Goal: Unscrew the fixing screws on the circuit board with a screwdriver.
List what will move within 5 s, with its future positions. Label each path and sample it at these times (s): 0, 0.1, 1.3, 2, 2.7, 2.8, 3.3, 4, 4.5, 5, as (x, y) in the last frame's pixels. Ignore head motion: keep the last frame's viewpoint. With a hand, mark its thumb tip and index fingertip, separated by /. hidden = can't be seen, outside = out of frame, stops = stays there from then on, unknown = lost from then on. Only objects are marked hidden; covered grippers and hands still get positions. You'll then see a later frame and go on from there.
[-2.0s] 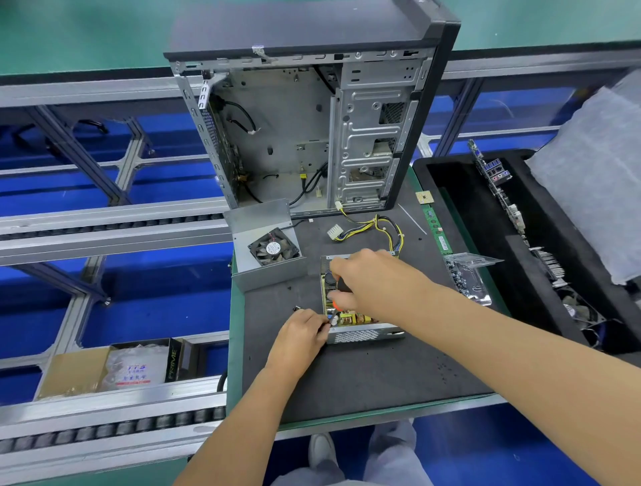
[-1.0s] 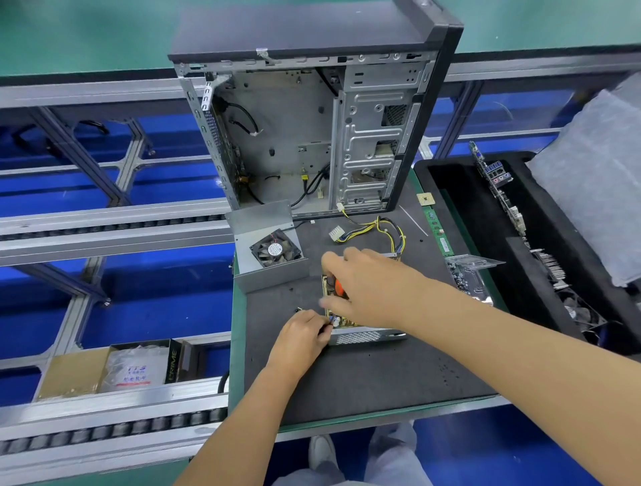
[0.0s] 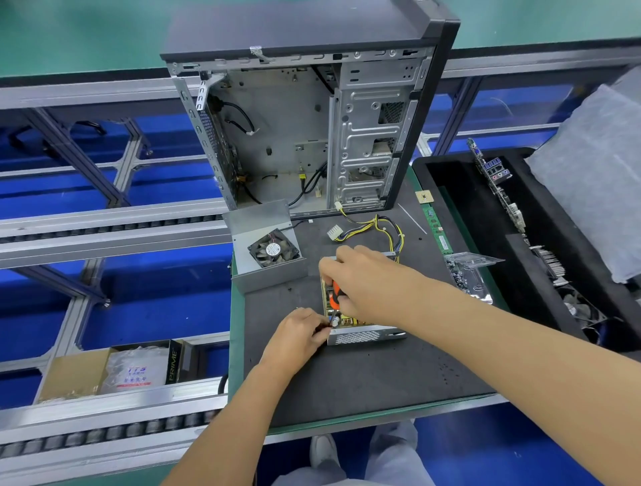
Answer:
orange and black screwdriver: (335, 296) (336, 289) (338, 312) (348, 304) (366, 267) (368, 257) (352, 250) (349, 254) (345, 257) (335, 262)
open power supply unit with circuit board: (361, 321) (361, 321) (361, 321) (361, 321) (361, 321) (361, 321) (357, 283) (372, 286) stops
left hand: (326, 331)/(325, 322) (319, 328)/(318, 320) (287, 326)/(286, 330) (307, 328)/(302, 319) (301, 327)/(303, 319) (302, 327)/(302, 317) (337, 328)/(338, 326) (363, 326)/(354, 320) (322, 305)/(315, 279) (322, 305)/(317, 280)
right hand: (338, 291)/(328, 274) (321, 289)/(334, 271) (343, 309)/(335, 293) (345, 291)/(352, 281) (376, 255)/(380, 250) (378, 248)/(382, 242) (353, 239)/(358, 231) (349, 242)/(352, 236) (340, 245)/(344, 237) (315, 231)/(334, 221)

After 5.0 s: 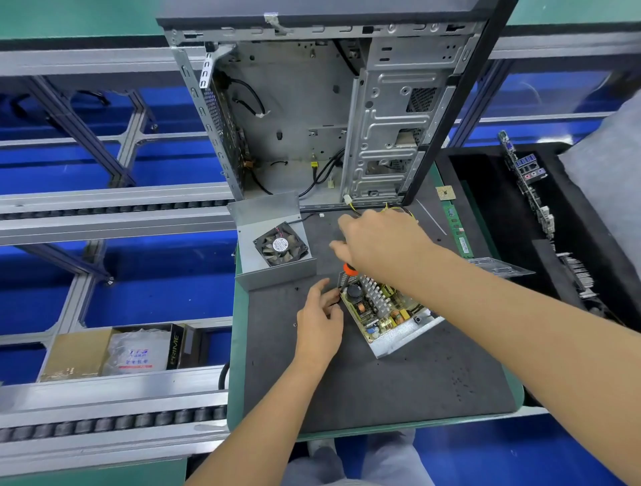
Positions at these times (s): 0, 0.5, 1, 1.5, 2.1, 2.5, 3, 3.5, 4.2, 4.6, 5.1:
orange and black screwdriver: (350, 269) (354, 268) (361, 263) (357, 265) (363, 257) (367, 268) (359, 269) (363, 265) (358, 262) (354, 264) (360, 269)
left hand: (330, 308)/(326, 281) (333, 303)/(329, 281) (289, 305)/(286, 299) (288, 309)/(286, 305) stops
right hand: (329, 234)/(350, 222) (329, 241)/(366, 233) (367, 259)/(360, 240) (335, 249)/(358, 238) (352, 268)/(357, 235) (366, 252)/(362, 233) (362, 251)/(362, 234) (365, 272)/(368, 243) (341, 264)/(355, 246) (352, 256)/(360, 238) (355, 248)/(355, 233)

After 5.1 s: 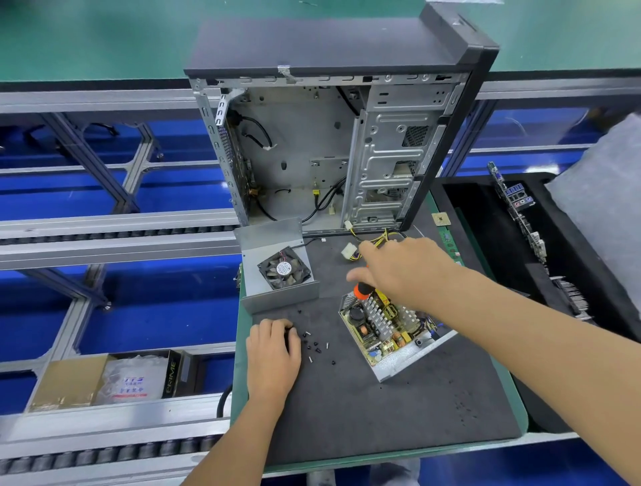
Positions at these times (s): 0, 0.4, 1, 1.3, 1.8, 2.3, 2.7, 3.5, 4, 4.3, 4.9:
right hand: (358, 271)/(358, 257) (361, 273)/(361, 259) (345, 288)/(367, 264) (356, 290)/(342, 265) (355, 297)/(362, 265) (354, 271)/(360, 258) (361, 283)/(360, 264) (356, 277)/(363, 257) (365, 294)/(358, 268) (365, 289)/(363, 264) (372, 276)/(384, 264)

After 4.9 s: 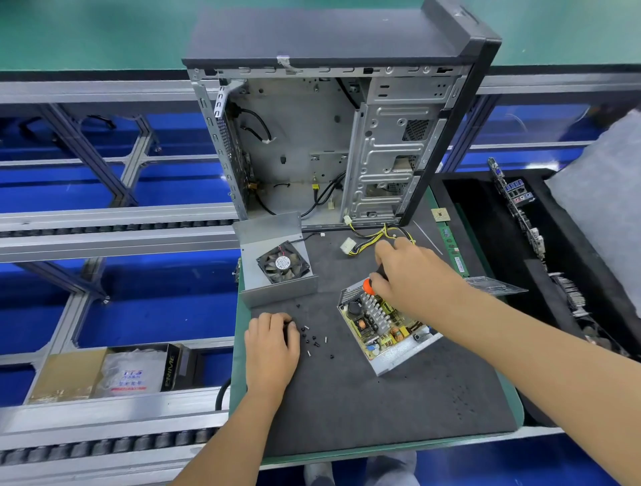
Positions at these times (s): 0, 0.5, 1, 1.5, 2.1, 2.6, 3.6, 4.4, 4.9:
orange and black screwdriver: (370, 286) (363, 287) (365, 286) (366, 284) (372, 294) (407, 281) (482, 277) (476, 281) (458, 280)
left hand: (289, 327)/(287, 325) (290, 326)/(288, 324) (290, 327)/(288, 325) (294, 327)/(291, 324) (330, 330)/(328, 324) (410, 369)/(391, 342) (402, 294)/(395, 295) (410, 276)/(399, 275) (409, 272)/(399, 274)
right hand: (370, 271)/(383, 258) (365, 271)/(373, 261) (365, 269)/(376, 260) (365, 269)/(377, 265) (377, 276)/(387, 277) (416, 263)/(425, 263) (493, 259)/(511, 261) (484, 266)/(500, 266) (457, 264)/(475, 262)

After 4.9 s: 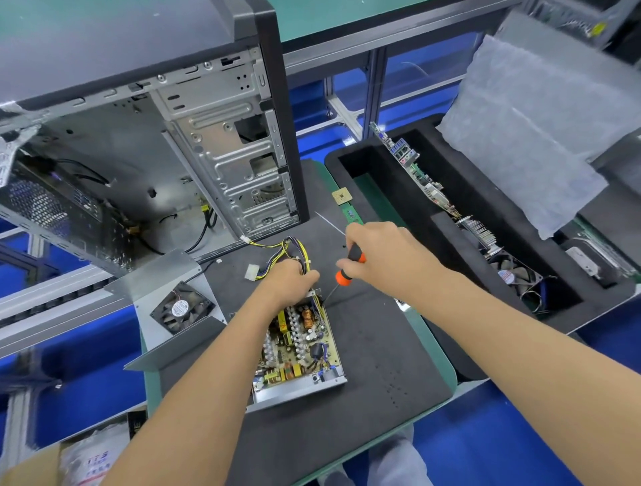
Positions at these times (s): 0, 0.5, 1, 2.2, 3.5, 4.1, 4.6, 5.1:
orange and black screwdriver: (345, 276) (320, 286) (324, 279) (314, 279) (322, 286) (322, 286) (312, 286) (318, 288)
right hand: (339, 259)/(356, 250) (297, 262)/(326, 245) (322, 285)/(314, 261) (292, 272)/(306, 248) (317, 260)/(326, 246) (309, 265)/(327, 247) (308, 282)/(307, 254) (304, 274)/(322, 250)

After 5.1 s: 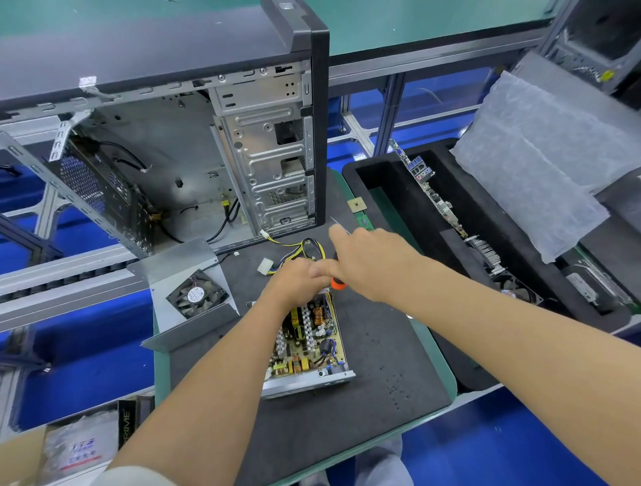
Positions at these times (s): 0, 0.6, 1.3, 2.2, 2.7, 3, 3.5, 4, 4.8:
orange and black screwdriver: (338, 284) (341, 282) (335, 279) (364, 280) (394, 268) (387, 269) (357, 325) (338, 345) (332, 350)
left hand: (326, 280)/(313, 289) (326, 278)/(308, 285) (323, 278)/(306, 283) (328, 275)/(310, 285) (331, 273)/(320, 272) (325, 308)/(322, 298) (237, 348)/(233, 349) (291, 405)/(279, 383) (291, 391)/(281, 388)
right hand: (325, 269)/(345, 248) (332, 262)/(349, 250) (335, 279)/(332, 254) (362, 261)/(373, 258) (404, 244)/(411, 250) (401, 241)/(409, 253) (355, 304)/(374, 303) (325, 334)/(339, 325) (318, 341)/(329, 325)

